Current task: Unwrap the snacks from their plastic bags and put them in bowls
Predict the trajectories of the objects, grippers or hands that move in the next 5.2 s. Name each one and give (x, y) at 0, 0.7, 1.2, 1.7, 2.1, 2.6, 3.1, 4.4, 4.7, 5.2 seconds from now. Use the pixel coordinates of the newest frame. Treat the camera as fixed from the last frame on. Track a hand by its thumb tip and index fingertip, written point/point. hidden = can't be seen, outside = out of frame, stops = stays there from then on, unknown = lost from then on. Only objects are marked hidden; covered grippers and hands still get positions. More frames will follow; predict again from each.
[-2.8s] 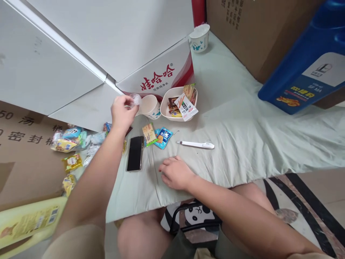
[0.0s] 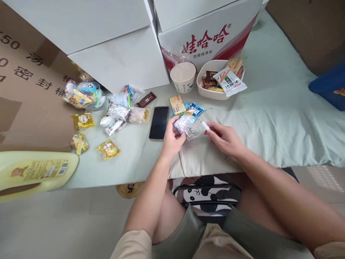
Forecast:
clear plastic wrap: (189, 128) (194, 134) (186, 135) (187, 133) (187, 133) (191, 150) (190, 149) (194, 159) stops
blue snack packet: (184, 129) (190, 140) (192, 137) (191, 133) (195, 131) (194, 139) (204, 141) (204, 136) (214, 128) (189, 118)
white utility knife: (211, 132) (221, 126) (226, 129) stops
left hand: (189, 134)/(179, 117) (188, 137)/(185, 134) (178, 135)/(174, 123) (171, 132)/(168, 124) (166, 134)/(168, 132) (187, 140)/(187, 140) (181, 127)/(177, 132) (192, 135)/(188, 140) stops
right hand: (208, 131)/(202, 126) (215, 127)/(211, 122) (207, 137)/(198, 135) (206, 137)/(202, 130) (212, 140)/(203, 138) (203, 146)/(194, 135) (200, 147)/(192, 137) (201, 133)/(203, 139) (214, 118)/(216, 129) (216, 122)/(212, 119)

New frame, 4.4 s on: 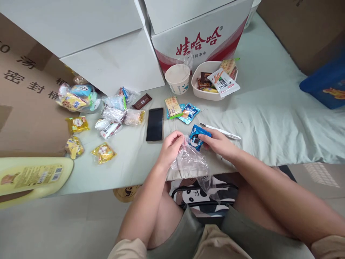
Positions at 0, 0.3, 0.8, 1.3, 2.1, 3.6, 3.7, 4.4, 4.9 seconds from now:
clear plastic wrap: (190, 161) (192, 160) (190, 160) (186, 157) (186, 154) (191, 154) (191, 153) (191, 150) (191, 149)
blue snack packet: (199, 137) (209, 129) (185, 119) stops
left hand: (187, 136)/(184, 142) (189, 139)/(187, 144) (187, 138)/(185, 142) (185, 147)/(180, 137) (171, 138)/(174, 136) (183, 149)/(188, 145) (185, 151)/(189, 146) (183, 148)/(186, 141) (176, 143)/(178, 142)
right hand: (196, 135)/(199, 140) (209, 119)/(211, 130) (211, 124)/(207, 120) (196, 148)/(191, 147) (196, 147)/(192, 140) (199, 147)/(197, 146) (200, 148)/(196, 147) (199, 146)/(197, 147) (203, 142)/(202, 143)

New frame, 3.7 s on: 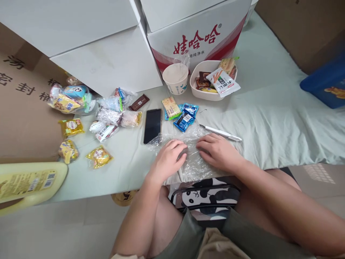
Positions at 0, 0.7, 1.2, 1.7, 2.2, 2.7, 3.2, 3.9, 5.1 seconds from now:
clear plastic wrap: (191, 156) (191, 152) (191, 152) (190, 150) (177, 147) (173, 150) (182, 164) (186, 162) (197, 148)
left hand: (184, 154)/(189, 148) (183, 151)/(186, 144) (175, 146)/(177, 145) (171, 150)/(171, 147) (145, 133)/(138, 133) (137, 132)/(131, 133) (164, 138)/(160, 137) (171, 137)/(168, 138) (192, 146)/(194, 140)
right hand: (200, 150)/(196, 149) (199, 149)/(197, 149) (204, 144)/(202, 145) (209, 140)/(209, 142) (205, 146)/(205, 144) (209, 159)/(204, 152) (203, 157)/(199, 154) (202, 155)/(199, 154) (200, 139)/(195, 139)

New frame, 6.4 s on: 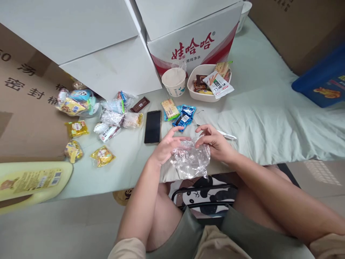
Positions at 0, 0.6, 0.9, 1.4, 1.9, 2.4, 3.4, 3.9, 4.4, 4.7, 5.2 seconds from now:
clear plastic wrap: (190, 158) (187, 147) (190, 144) (187, 140) (184, 138) (190, 134) (176, 79) hidden hidden hidden hidden
yellow snack in clear plastic: (133, 120) (133, 120) (133, 120) (133, 120) (133, 120) (133, 120) (133, 120) (133, 120) (135, 119) (136, 118) (165, 134)
left hand: (181, 139)/(182, 130) (179, 136)/(172, 125) (185, 140)/(179, 134) (175, 135)/(168, 128) (167, 137)/(166, 136) (195, 138)/(184, 124) (184, 77)/(183, 74) (176, 70)/(177, 68) unknown
right hand: (197, 144)/(195, 148) (196, 142)/(197, 122) (197, 139)/(199, 119) (202, 137)/(197, 134) (198, 141)/(193, 135) (199, 139)/(197, 128) (184, 145)/(179, 143) (184, 148)/(182, 148) (180, 160)/(179, 162) (180, 159)/(179, 161) (195, 141)/(190, 140)

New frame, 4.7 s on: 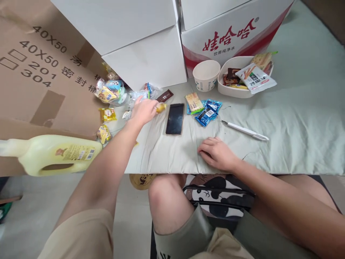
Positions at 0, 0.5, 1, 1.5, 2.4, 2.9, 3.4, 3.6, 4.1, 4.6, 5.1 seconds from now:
white utility knife: (246, 131) (246, 131) (236, 122) (229, 123) (230, 118) stops
yellow snack in clear plastic: (158, 108) (185, 126) (194, 125) (198, 120) (206, 128) (204, 128) (202, 130) (203, 131) (204, 136) (203, 133) (206, 130)
left hand: (154, 109)/(160, 106) (182, 122)/(188, 120) (196, 117)/(199, 111) (201, 122)/(194, 111) (212, 133)/(203, 114) (202, 124)/(199, 121) (200, 123)/(194, 116) (202, 124)/(197, 118) (200, 130)/(201, 126) (198, 123)/(194, 118) (186, 121)/(177, 114)
right hand: (201, 152)/(199, 154) (220, 135)/(214, 134) (235, 123)/(233, 123) (226, 127)/(219, 126) (223, 131)/(219, 126) (222, 132)/(217, 128) (220, 135)/(215, 130) (220, 135)/(214, 131) (218, 136)/(214, 133) (226, 135)/(222, 135) (237, 130)/(234, 130)

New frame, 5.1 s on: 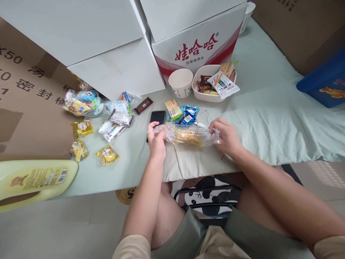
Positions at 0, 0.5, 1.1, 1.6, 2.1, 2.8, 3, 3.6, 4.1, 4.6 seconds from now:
white utility knife: (204, 127) (204, 127) (204, 127) (204, 127) (214, 129) (212, 134) (209, 127) (216, 133) (240, 126) (219, 118)
yellow snack in clear plastic: (188, 135) (190, 133) (191, 134) (192, 134) (206, 139) (193, 133) (199, 140) (201, 141) (200, 137) (203, 136)
left hand: (165, 130)/(156, 124) (169, 131)/(167, 127) (164, 132)/(164, 130) (175, 132)/(164, 121) (206, 146)/(202, 134) (186, 132)/(178, 122) (196, 140)/(192, 127) (191, 135)/(183, 125) (190, 135)/(188, 127) (190, 138)/(190, 128)
right hand: (213, 134)/(210, 135) (219, 126)/(210, 124) (216, 125)/(210, 127) (225, 132)/(224, 124) (218, 137)/(216, 131) (211, 136)/(210, 142) (207, 131)/(205, 137) (218, 136)/(214, 134) (242, 132)/(239, 131) (217, 139)/(213, 124)

